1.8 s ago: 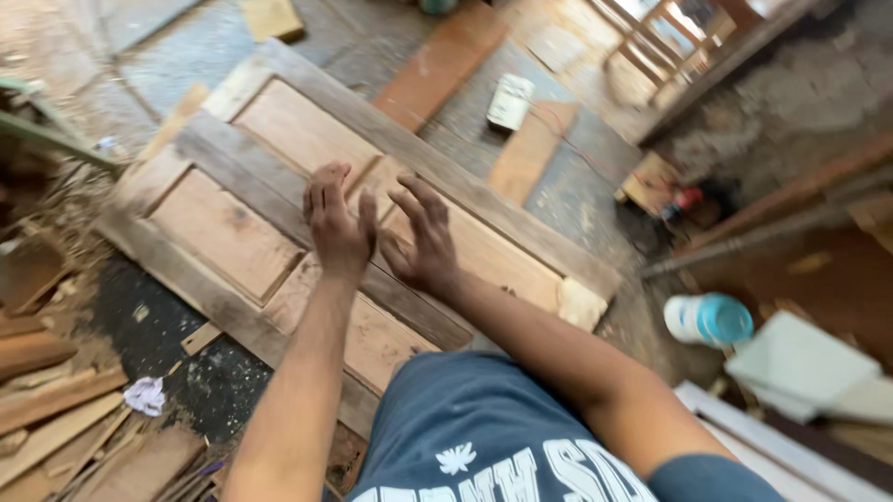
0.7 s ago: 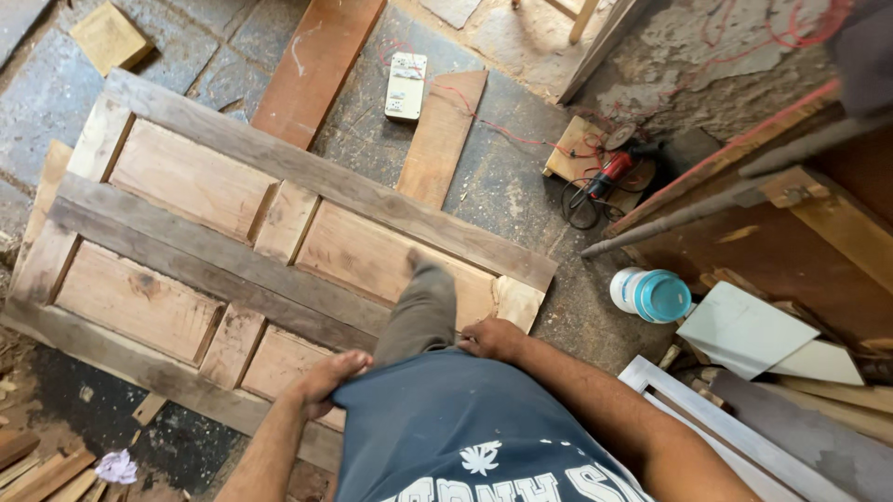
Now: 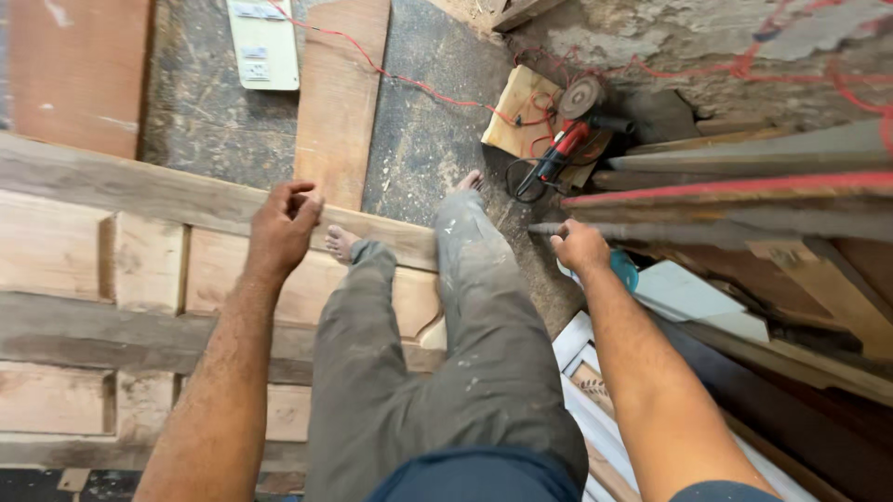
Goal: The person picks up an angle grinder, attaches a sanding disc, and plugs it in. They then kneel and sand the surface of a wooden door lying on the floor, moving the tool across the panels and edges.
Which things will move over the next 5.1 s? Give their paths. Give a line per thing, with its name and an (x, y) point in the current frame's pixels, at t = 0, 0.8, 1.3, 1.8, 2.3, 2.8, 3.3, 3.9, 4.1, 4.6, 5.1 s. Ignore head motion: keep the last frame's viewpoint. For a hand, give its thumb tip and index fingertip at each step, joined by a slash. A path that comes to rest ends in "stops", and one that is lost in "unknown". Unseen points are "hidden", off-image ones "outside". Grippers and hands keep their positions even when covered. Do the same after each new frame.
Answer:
red and black angle grinder: (569, 137) (557, 173) (355, 254) (81, 455) outside outside outside outside outside outside outside
brown sanding disc: (578, 98) (572, 131) (330, 148) outside outside outside outside outside outside outside outside
small metal lock nut: hidden (571, 133) (331, 146) outside outside outside outside outside outside outside hidden
left hand: (316, 199)/(309, 189) (446, 244)/(442, 243) (332, 233)/(363, 214) outside outside outside outside outside outside outside outside
right hand: (550, 236)/(558, 229) (600, 177)/(612, 165) (438, 170)/(412, 137) outside (128, 451)/(117, 427) outside outside outside outside outside outside

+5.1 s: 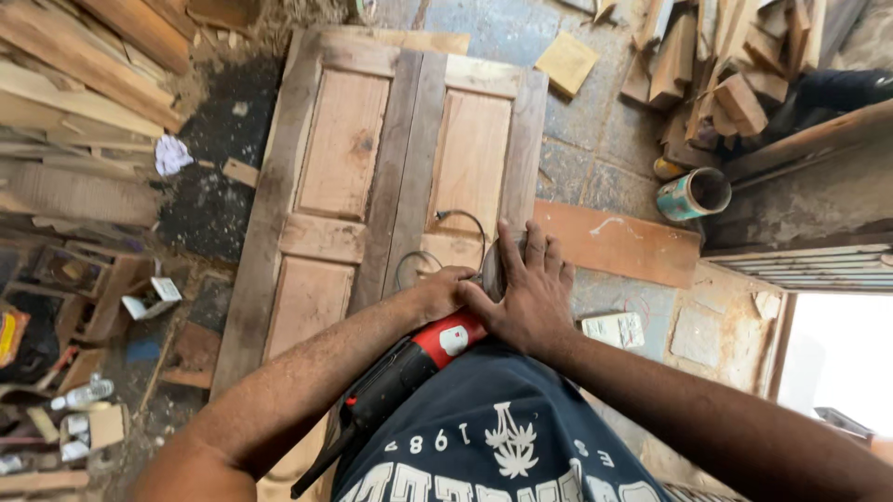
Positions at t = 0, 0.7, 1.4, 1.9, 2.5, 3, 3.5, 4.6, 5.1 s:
red and black angle grinder: (444, 340) (445, 342) (438, 295) (426, 294) (442, 283) (451, 286) (450, 290) (442, 283) (450, 285)
brown sanding disc: (494, 272) (520, 301) (515, 256) (523, 247) (528, 257) (575, 263) (578, 275) (547, 262) (547, 254)
small metal lock nut: hidden hidden hidden (518, 246) (530, 256) (536, 264) (543, 272) (547, 262) (554, 262)
left hand: (486, 294)/(494, 294) (487, 287)/(499, 292) (491, 251)/(508, 245) (498, 254)/(513, 252) (503, 246)/(510, 247) (518, 250)/(525, 254) (514, 256)/(520, 261) (505, 243)/(517, 250) (508, 245)/(519, 251)
right hand: (464, 295)/(505, 224) (541, 354)/(500, 295) (503, 320)/(492, 216) (506, 327)/(479, 269) (620, 268)/(616, 202) (563, 285)/(572, 253) (573, 287)/(597, 245) (545, 299)/(540, 267) (558, 289)/(543, 239)

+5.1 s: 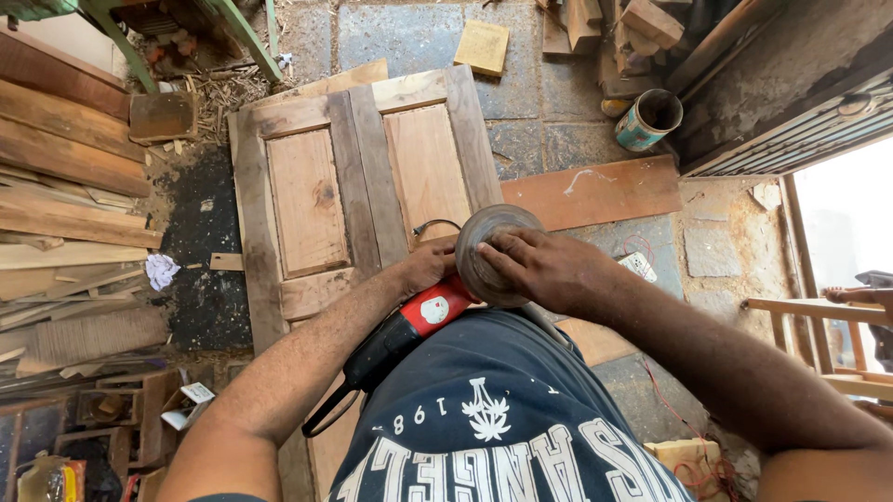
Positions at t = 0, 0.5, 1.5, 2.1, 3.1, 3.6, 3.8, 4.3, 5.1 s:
brown sanding disc: (500, 254) (513, 253) (512, 260) (581, 235) (512, 215) (508, 265) stops
left hand: (470, 253)/(486, 253) (476, 251)/(489, 255) (477, 266)/(491, 258) (472, 275)/(487, 264) (471, 272)/(487, 257) (463, 270)/(478, 271) (464, 270)/(480, 269) (470, 266)/(485, 267) (469, 263)/(485, 257)
right hand: (522, 281)/(490, 243) (522, 318)/(518, 256) (551, 273)/(553, 264) (621, 236)/(609, 235) (529, 215)/(530, 199) (529, 242)/(539, 220) (518, 245)/(542, 225) (536, 265)/(530, 232) (518, 279)/(496, 247)

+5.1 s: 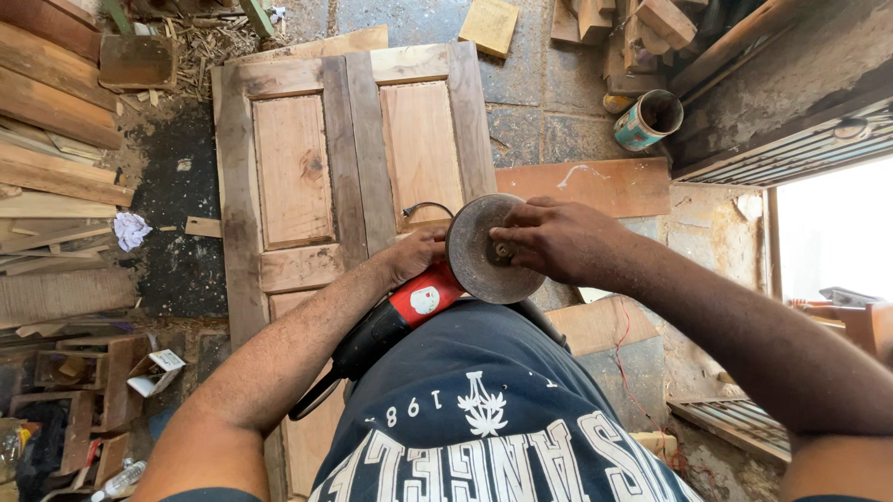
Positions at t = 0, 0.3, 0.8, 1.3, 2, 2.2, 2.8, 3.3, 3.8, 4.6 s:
red and black angle grinder: (424, 296) (427, 294) (432, 291) (433, 295) (434, 298) (435, 297) (445, 300) (448, 300) (446, 298) (434, 300)
brown sanding disc: (498, 248) (499, 243) (506, 241) (514, 248) (511, 246) (510, 250) (526, 258) (532, 266) (530, 262) (524, 257)
small metal lock nut: (501, 250) (501, 242) (509, 242) (516, 247) (512, 245) (511, 247) (527, 260) hidden hidden (517, 258)
left hand: (462, 246)/(479, 241) (466, 244)/(481, 239) (472, 239)/(484, 239) (476, 240)/(490, 237) (474, 241)/(486, 244) (476, 244)/(489, 245) (492, 252)/(494, 245) (502, 260)/(502, 252) (497, 254)/(497, 248) (480, 250)/(487, 244)
right hand: (515, 267)/(494, 232) (511, 258)/(502, 231) (507, 253)/(550, 249) (520, 256)/(477, 196) (509, 251)/(508, 190) (517, 254)/(476, 190) (538, 267)/(524, 243) (532, 274)/(565, 266) (540, 279)/(525, 255) (551, 251)/(560, 216)

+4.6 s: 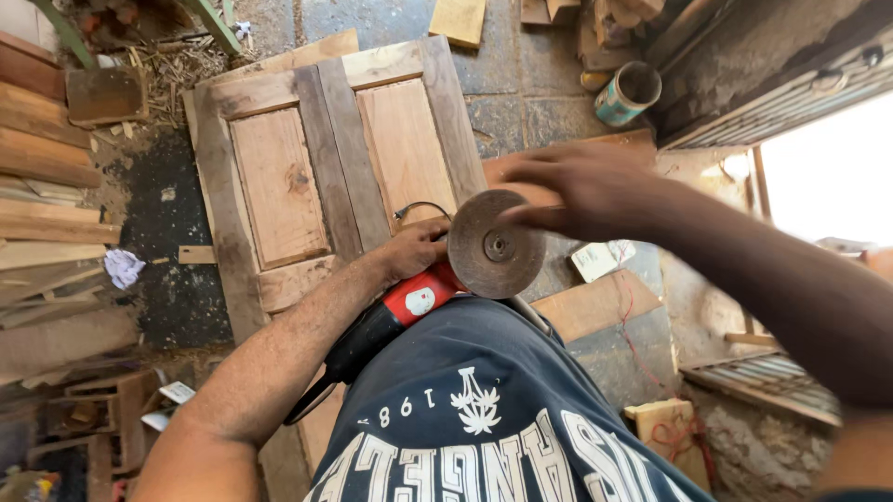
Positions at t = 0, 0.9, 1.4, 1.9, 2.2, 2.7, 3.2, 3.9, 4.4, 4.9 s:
red and black angle grinder: (420, 297) (393, 301) (390, 304) (384, 302) (383, 300) (398, 303) (380, 314) (410, 289) (398, 305) (383, 313)
brown sanding disc: (497, 244) (457, 242) (461, 249) (464, 255) (443, 240) (468, 261) (447, 256) (488, 255) (470, 257) (460, 274)
small metal lock nut: (497, 245) (457, 242) (458, 251) (457, 260) (442, 244) hidden hidden hidden hidden hidden
left hand: (459, 242)/(467, 235) (426, 245)/(434, 235) (427, 249)/(434, 240) (422, 255)/(421, 233) (410, 253)/(419, 239) (439, 257)/(461, 227) (423, 261)/(432, 260) (463, 248)/(482, 235) (441, 255)/(453, 241) (435, 261)/(449, 240)
right hand: (521, 235)/(528, 200) (517, 217)/(509, 233) (466, 218)/(484, 235) (429, 234)/(437, 234) (462, 192)/(456, 185) (504, 308)/(446, 305) (420, 297)/(419, 230) (510, 309)/(458, 298) (470, 311)/(429, 277) (435, 318)/(428, 255)

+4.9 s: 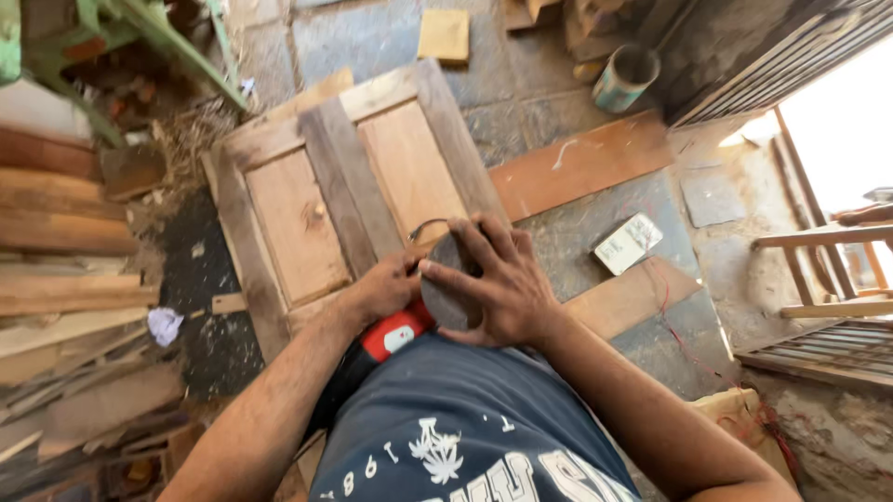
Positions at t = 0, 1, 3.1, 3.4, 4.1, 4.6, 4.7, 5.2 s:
red and black angle grinder: (395, 335) (483, 225) hidden hidden (547, 298) (544, 293) (541, 293) (532, 296)
brown sanding disc: (460, 283) (396, 154) hidden hidden (517, 265) (506, 262) (505, 261) (498, 261)
small metal lock nut: hidden hidden hidden hidden (517, 266) (505, 262) stops
left hand: (439, 275)/(451, 251) (482, 228)/(467, 112) unknown
right hand: (443, 332)/(423, 268) (596, 370)/(579, 284) outside (867, 259)/(851, 257) (619, 270)/(618, 274) (614, 270)/(619, 276) (614, 270)/(620, 276) (601, 268)/(611, 273)

